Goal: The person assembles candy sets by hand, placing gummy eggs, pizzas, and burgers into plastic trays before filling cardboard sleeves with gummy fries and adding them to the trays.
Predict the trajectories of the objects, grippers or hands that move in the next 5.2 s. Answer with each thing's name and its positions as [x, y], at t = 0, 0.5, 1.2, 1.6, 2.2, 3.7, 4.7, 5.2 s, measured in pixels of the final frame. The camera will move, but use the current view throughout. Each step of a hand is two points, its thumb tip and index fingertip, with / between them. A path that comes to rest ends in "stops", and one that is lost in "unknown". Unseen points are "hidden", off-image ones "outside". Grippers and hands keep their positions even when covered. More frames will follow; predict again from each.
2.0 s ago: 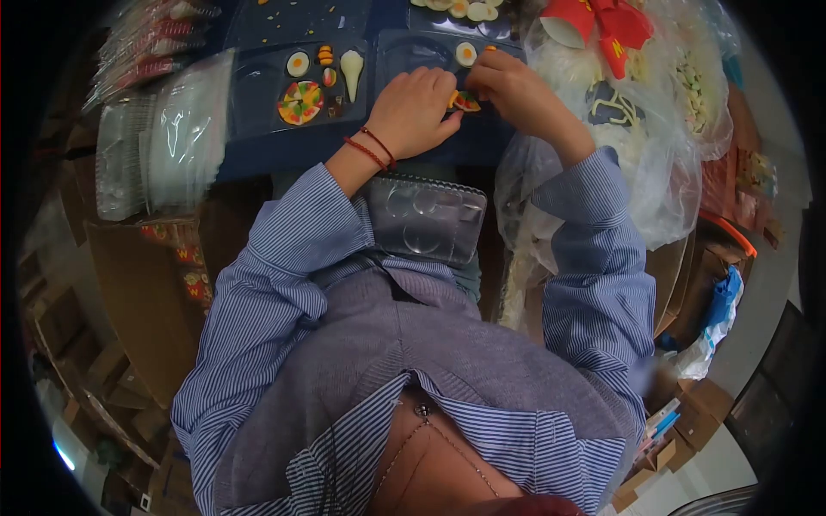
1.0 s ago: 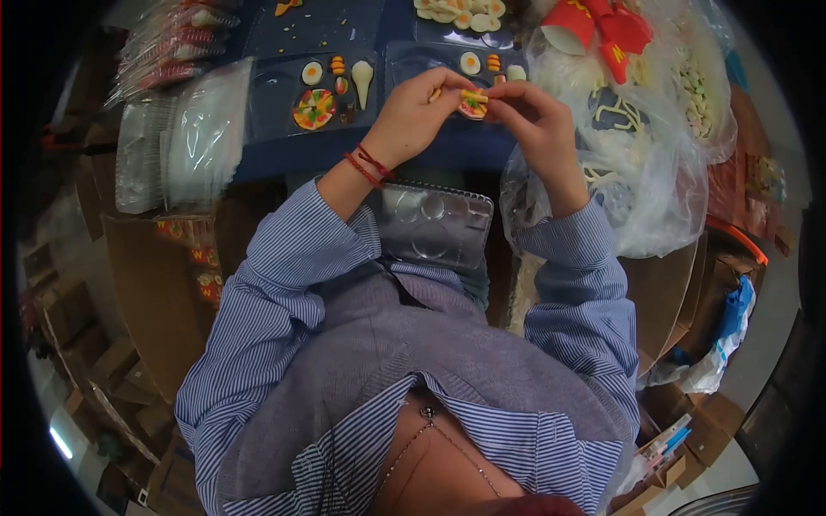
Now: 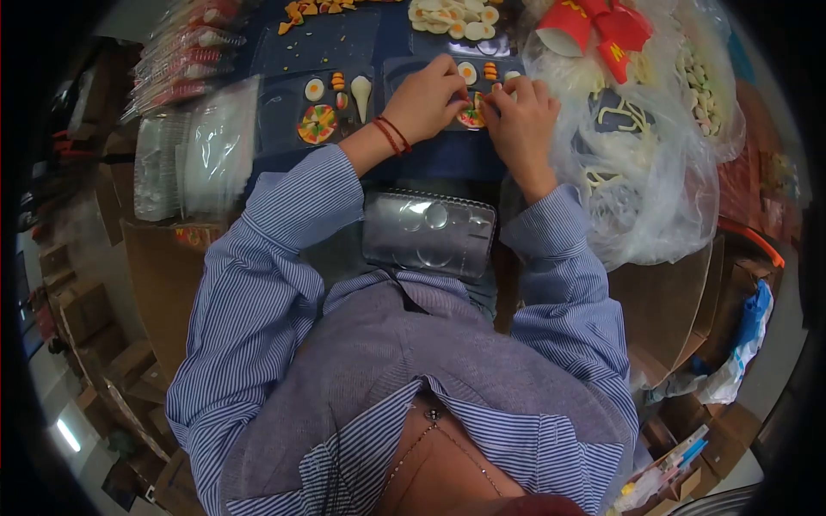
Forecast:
left hand: [461, 104]/[458, 94] [452, 118]/[457, 106] outside [429, 68]/[420, 63] [443, 158]/[460, 117] [335, 127]/[310, 87] [330, 149]/[302, 116] [335, 145]/[313, 109]
right hand: [487, 100]/[493, 96] [484, 119]/[477, 101] [469, 123]/[462, 110] [440, 69]/[436, 56] [502, 77]/[503, 68] [493, 98]/[492, 88] [358, 165]/[347, 128] [454, 221]/[450, 201]

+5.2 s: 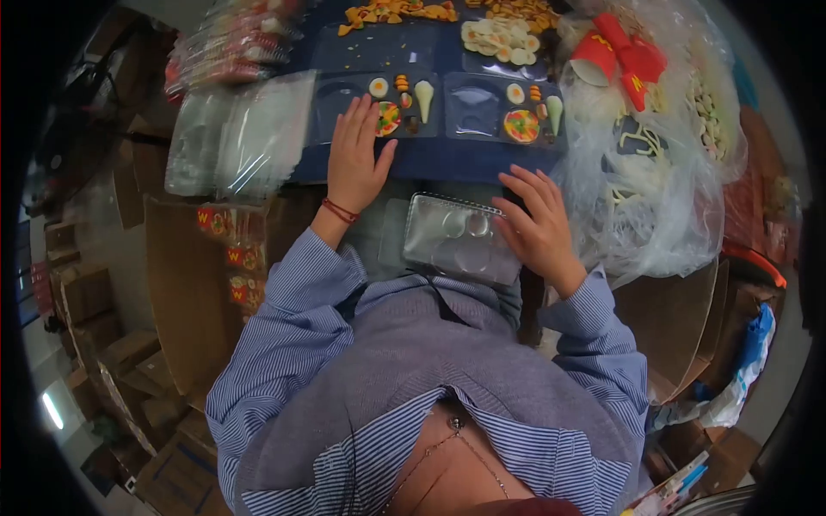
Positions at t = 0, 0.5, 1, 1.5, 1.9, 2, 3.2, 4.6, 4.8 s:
red cardboard fry sleeve: [635, 90] [635, 90] [635, 90] [635, 90] [635, 90] [639, 87] [540, 205] [636, 173] [641, 196]
bunch of gummy fries: hidden hidden hidden hidden hidden hidden [625, 140] [656, 153] [656, 146]
large clear plastic bag: [645, 200] [645, 200] [645, 200] [638, 166] [663, 190] stops
left hand: [393, 141]/[378, 104] [511, 167]/[524, 144] [373, 131]/[368, 94] [449, 182]/[458, 150] [578, 105]/[581, 83] [598, 108]/[598, 87] [547, 227]/[567, 152] [637, 185]/[638, 132] [638, 203]/[646, 152]
right hand: [501, 220]/[500, 201] [724, 160]/[724, 158] [699, 118]/[705, 122] [683, 131]/[685, 135] [629, 136]/[630, 133] [636, 95]/[641, 106] [631, 132]/[627, 132] [664, 137]/[649, 137] [660, 138]/[644, 138]

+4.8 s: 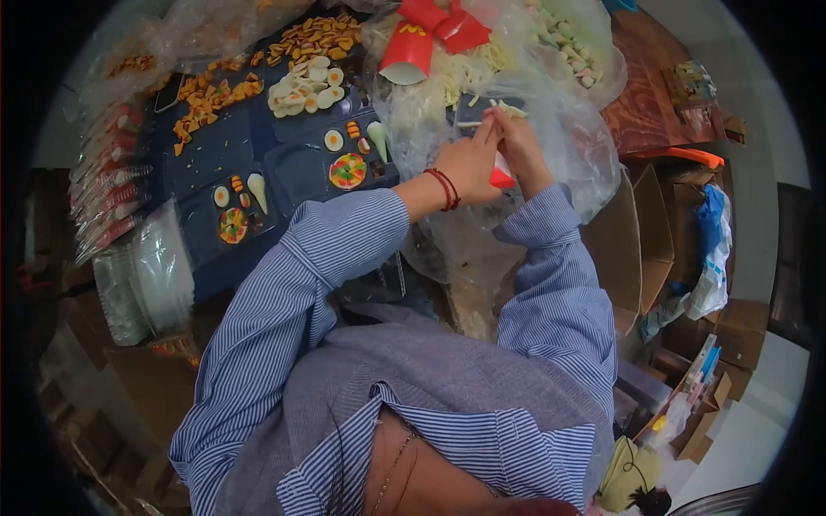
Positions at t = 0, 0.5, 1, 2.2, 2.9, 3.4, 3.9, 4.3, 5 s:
red cardboard fry sleeve: [501, 173] [488, 133] [502, 174] [280, 198] [237, 239] [214, 257] [203, 223] [198, 233] [198, 233]
bunch of gummy fries: [503, 112] [513, 92] [531, 104] [281, 140] [225, 224] [196, 236] [196, 210] [192, 215] [192, 215]
large clear plastic bag: [503, 200] [503, 200] [503, 200] [503, 200] [503, 200] [503, 200] [503, 200] [488, 173] [515, 201]
left hand: [492, 188]/[487, 130] [486, 149]/[465, 114] [497, 195]/[487, 167] [302, 213]/[241, 176] [261, 241]/[204, 210] [234, 239]/[175, 226] [214, 222]/[183, 209] [362, 227]/[364, 183] [470, 236]/[488, 220]
right hand: [505, 102]/[488, 110] [502, 95]/[504, 93] [517, 98]/[516, 102] [294, 112]/[283, 112] [232, 236]/[225, 217] [204, 243]/[196, 235] [411, 146]/[412, 142] [503, 75]/[515, 62] [567, 159]/[581, 156]

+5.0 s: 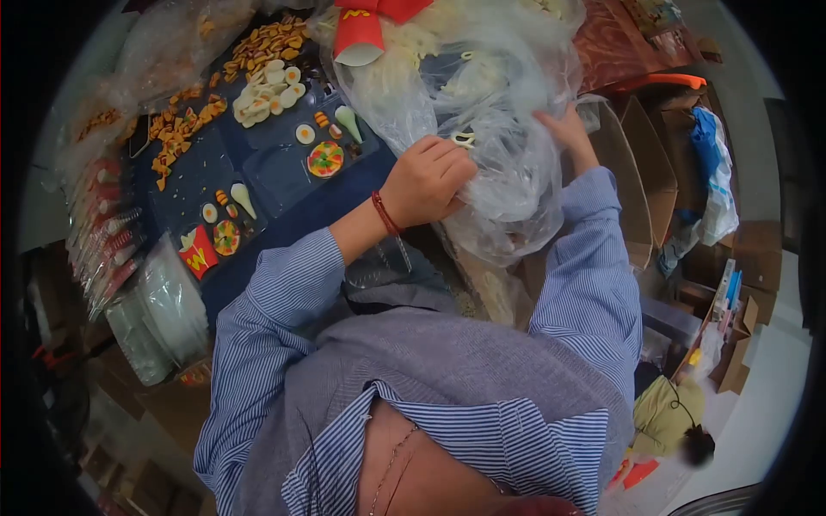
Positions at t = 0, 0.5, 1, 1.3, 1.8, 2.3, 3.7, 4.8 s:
red cardboard fry sleeve: outside outside outside outside outside [328, 121] [440, 152] [457, 143]
large clear plastic bag: [497, 148] [568, 55] [519, 64] [518, 61] [516, 104] stops
left hand: [457, 190]/[469, 169] [458, 138]/[467, 102] [433, 150]/[438, 116] [432, 136]/[432, 101] [398, 118]/[381, 86] [314, 104]/[331, 95] [429, 168]/[428, 119] [446, 163]/[444, 107]
right hand: [543, 100]/[557, 94] [660, 2]/outside [394, 48]/[385, 30] [440, 50]/[435, 38] outside [395, 111]/[386, 94] [417, 69]/[415, 55] [489, 15]/[473, 20]

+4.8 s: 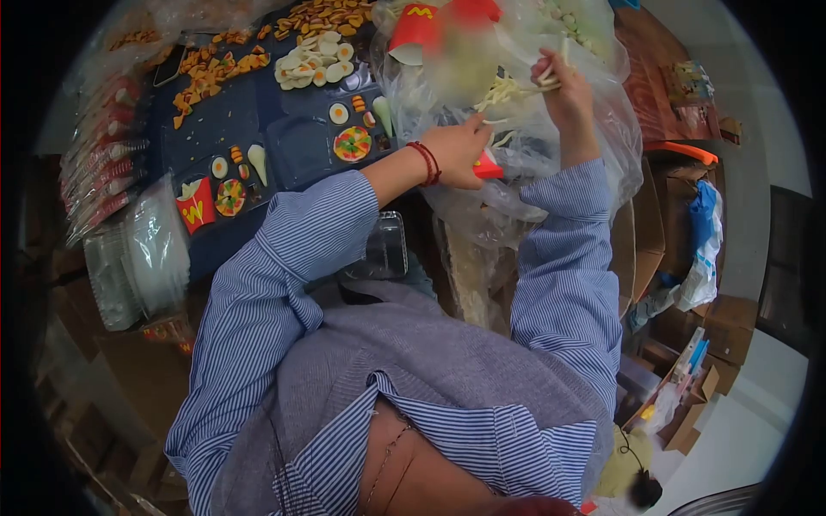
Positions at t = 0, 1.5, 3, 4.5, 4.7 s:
red cardboard fry sleeve: [487, 165] [492, 154] [310, 194] [260, 175] [281, 178]
bunch of gummy fries: [532, 83] [501, 80] [310, 160] [249, 165] [277, 172]
left hand: [473, 181]/[483, 128] [480, 172]/[487, 123] [320, 202]/[284, 149] [278, 175]/[220, 148] [298, 173]/[244, 136]
right hand: [553, 57]/[537, 56] [492, 81]/[503, 83] [308, 185]/[296, 172] [250, 147]/[249, 139] [260, 171]/[259, 161]

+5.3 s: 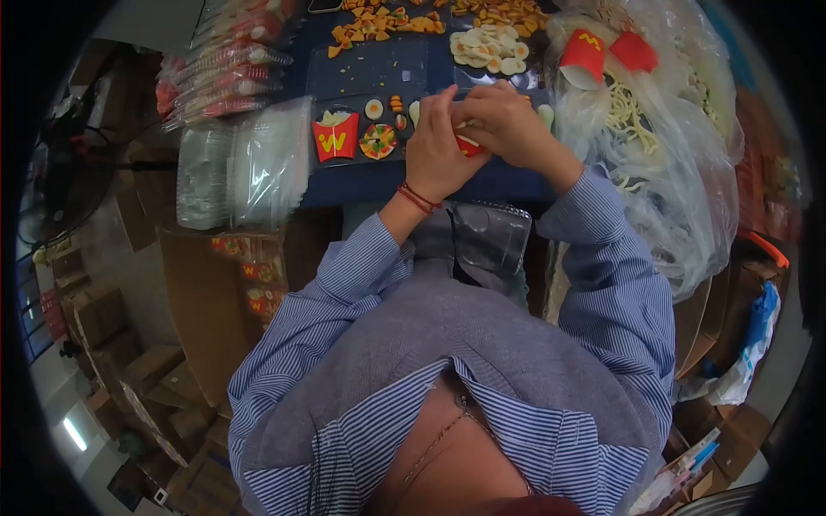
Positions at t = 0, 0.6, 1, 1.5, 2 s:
bunch of gummy fries: [466, 126] [479, 109] [466, 109] stops
stack of clear plastic trays: [478, 240] [478, 240] [472, 246] [451, 234] [456, 234]
left hand: [489, 145]/[455, 88] [471, 146]/[463, 101] [465, 210]/[470, 186] [436, 212]/[418, 214] [428, 226]/[425, 208]
right hand: [464, 128]/[459, 117] [490, 131]/[493, 127] [479, 235]/[489, 216] [498, 178]/[502, 165] [524, 155]/[529, 141]

